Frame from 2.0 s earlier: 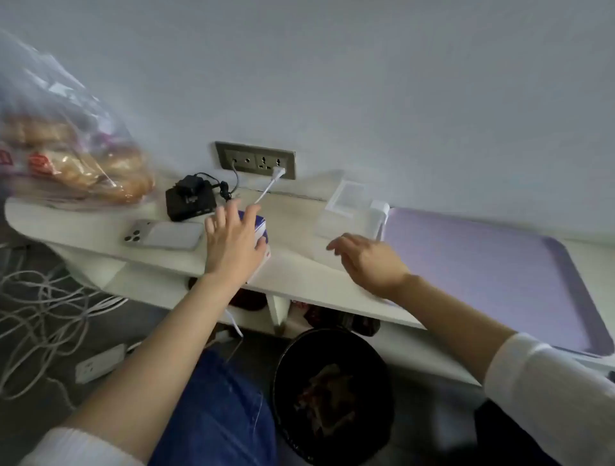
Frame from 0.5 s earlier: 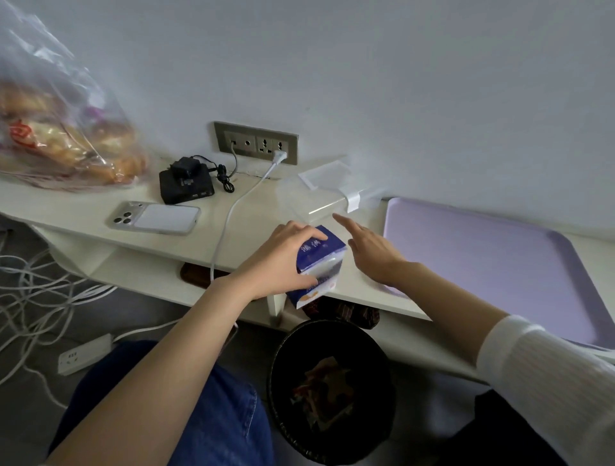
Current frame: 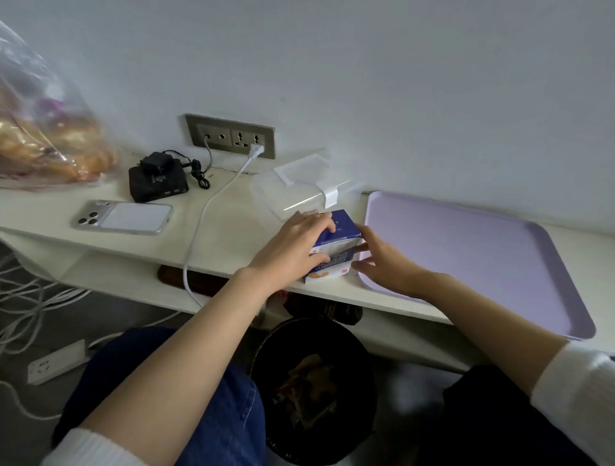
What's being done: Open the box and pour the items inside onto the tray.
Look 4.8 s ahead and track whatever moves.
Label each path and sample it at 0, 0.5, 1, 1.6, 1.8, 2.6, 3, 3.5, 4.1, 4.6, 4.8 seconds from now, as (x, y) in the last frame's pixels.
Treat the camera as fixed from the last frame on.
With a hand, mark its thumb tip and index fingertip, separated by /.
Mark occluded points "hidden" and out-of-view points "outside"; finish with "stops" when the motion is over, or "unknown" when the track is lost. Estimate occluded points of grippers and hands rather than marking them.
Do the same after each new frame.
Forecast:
blue and white bandage box: (333, 247) (339, 242) (342, 243) (332, 240) (332, 241) (327, 248) (335, 247) (357, 242) (375, 215) (399, 225) (400, 230)
heap of wrapped bandages: hidden hidden hidden (339, 218) (340, 224) (330, 231) (349, 229) (396, 229) (400, 205) (422, 213) (421, 221)
left hand: (327, 253)/(330, 226) (323, 258)/(336, 252) (342, 198)/(341, 200) (334, 220)/(326, 183) (335, 215)/(320, 202) (310, 219)/(302, 230) (317, 217)/(310, 234) (348, 206)/(344, 223) (362, 188)/(356, 204) (390, 200)/(386, 214) (397, 203)/(393, 216)
right hand: (353, 260)/(344, 225) (347, 261)/(348, 217) (339, 261)/(347, 221) (346, 222)/(347, 205) (361, 211)/(365, 201) (341, 222)/(329, 217) (348, 218)/(343, 215) (396, 197)/(399, 200) (480, 203)/(460, 179) (433, 199)/(424, 195) (410, 223)/(405, 218)

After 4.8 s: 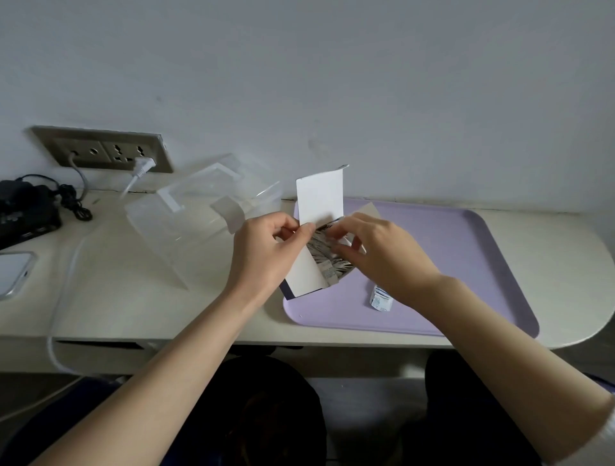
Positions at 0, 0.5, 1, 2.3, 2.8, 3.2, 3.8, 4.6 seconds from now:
blue and white bandage box: (317, 258) (320, 261) (295, 234) (334, 254) (333, 248) (310, 227) (322, 235) (326, 249)
heap of wrapped bandages: (329, 256) (330, 260) (312, 231) (348, 251) (355, 240) (385, 258) stops
left hand: (311, 222)/(305, 241) (316, 227)/(307, 246) (280, 202)/(272, 219) (329, 222)/(323, 240) (318, 218)/(314, 232) (287, 202)/(280, 214) (305, 210)/(295, 223) (325, 219)/(316, 233)
right hand: (330, 243)/(325, 236) (331, 246)/(331, 246) (404, 186)/(395, 177) (346, 244)/(345, 239) (373, 211)/(374, 211) (425, 189)/(425, 180) (402, 205)/(393, 189) (342, 246)/(352, 251)

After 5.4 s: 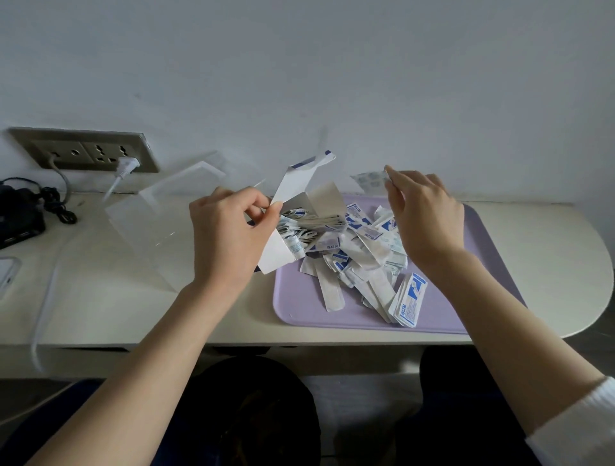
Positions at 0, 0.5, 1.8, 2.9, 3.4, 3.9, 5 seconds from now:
blue and white bandage box: (298, 229) (313, 244) (313, 234) (317, 238) (303, 222) (301, 218) (307, 237)
left hand: (277, 202)/(268, 217) (308, 217)/(297, 231) (299, 208)/(290, 223) (305, 214)/(295, 227) (281, 197)/(273, 213) (277, 194)/(268, 209) (295, 210)/(283, 223)
right hand: (394, 179)/(388, 164) (321, 246)/(306, 229) (428, 183)/(421, 180) (355, 215)/(361, 221) (410, 181)/(416, 192) (380, 194)/(364, 180) (328, 214)/(338, 217)

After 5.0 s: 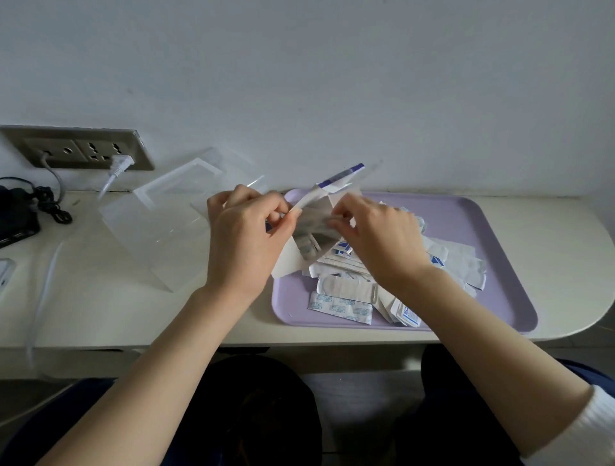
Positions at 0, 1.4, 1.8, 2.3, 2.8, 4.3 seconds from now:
blue and white bandage box: (306, 235) (306, 224) (301, 217) (319, 220) (321, 229) (313, 216)
left hand: (293, 208)/(281, 222) (290, 200)/(276, 219) (280, 194)/(268, 212) (300, 199)/(286, 216) (310, 204)/(297, 221) (284, 197)/(272, 211)
right hand: (328, 212)/(337, 214) (324, 240)/(336, 228) (374, 198)/(388, 196) (439, 192)/(432, 207) (329, 241)/(330, 224) (422, 206)/(421, 204)

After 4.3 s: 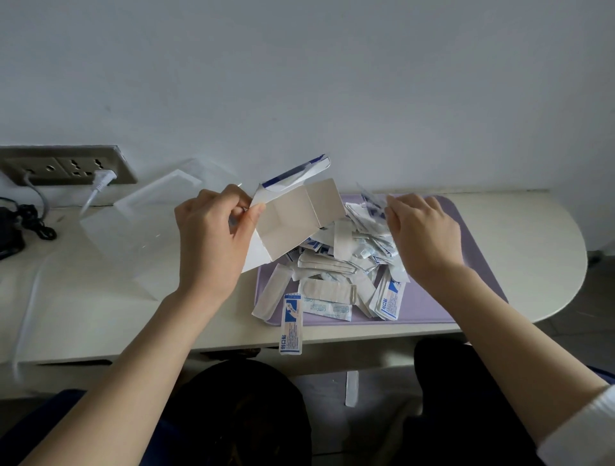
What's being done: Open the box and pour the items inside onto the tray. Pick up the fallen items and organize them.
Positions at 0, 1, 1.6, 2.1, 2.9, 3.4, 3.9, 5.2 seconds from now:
blue and white bandage box: (288, 219) (202, 276) (194, 273) (185, 276) stops
small stack of wrapped bandages: (291, 324) (291, 324) (291, 324) (291, 324) (291, 277) (314, 293) (326, 304) (315, 280)
left hand: (256, 202)/(246, 216) (139, 251)/(122, 276) (128, 260)/(118, 266) (262, 277)/(264, 269) (303, 284)/(294, 294) (317, 301)/(304, 268) (317, 308)/(319, 274) (301, 291)/(300, 267)
right hand: (392, 205)/(393, 203) (270, 305)/(252, 281) (288, 281)/(276, 277) (312, 252)/(328, 263) (316, 311)/(320, 283) (415, 287)/(378, 275) (378, 284)/(380, 271) (323, 276)/(322, 249)

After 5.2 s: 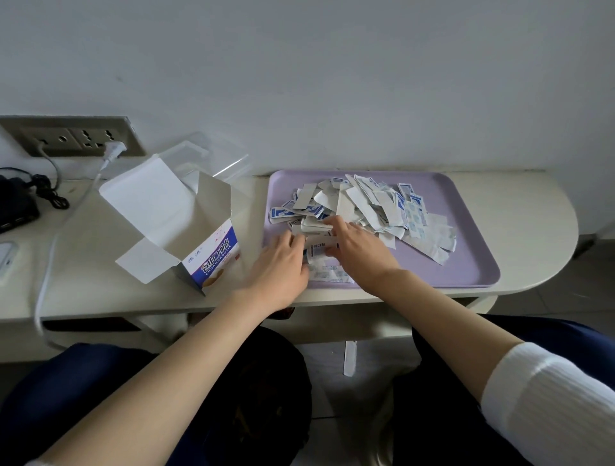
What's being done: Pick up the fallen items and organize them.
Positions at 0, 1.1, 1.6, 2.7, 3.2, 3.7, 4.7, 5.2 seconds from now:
small stack of wrapped bandages: (317, 246) (330, 258) (344, 276) (369, 377) (344, 346) (353, 355) (344, 354) (301, 367)
single wrapped bandage: (350, 358) (350, 358) (350, 358) (350, 358) (350, 358) (350, 358) (346, 372) (325, 330)
left hand: (304, 257)/(303, 236) (319, 261)/(319, 249) (345, 280)/(340, 257) (363, 379)/(358, 389) (335, 351)/(329, 362) (345, 360)/(340, 369) (335, 359)/(332, 368) (295, 342)/(309, 368)
right hand: (325, 244)/(324, 219) (347, 256)/(343, 252) (355, 280)/(357, 286) (378, 373)/(382, 377) (372, 386)/(355, 366) (354, 383)/(336, 365) (358, 384)/(354, 374) (349, 347)/(325, 309)

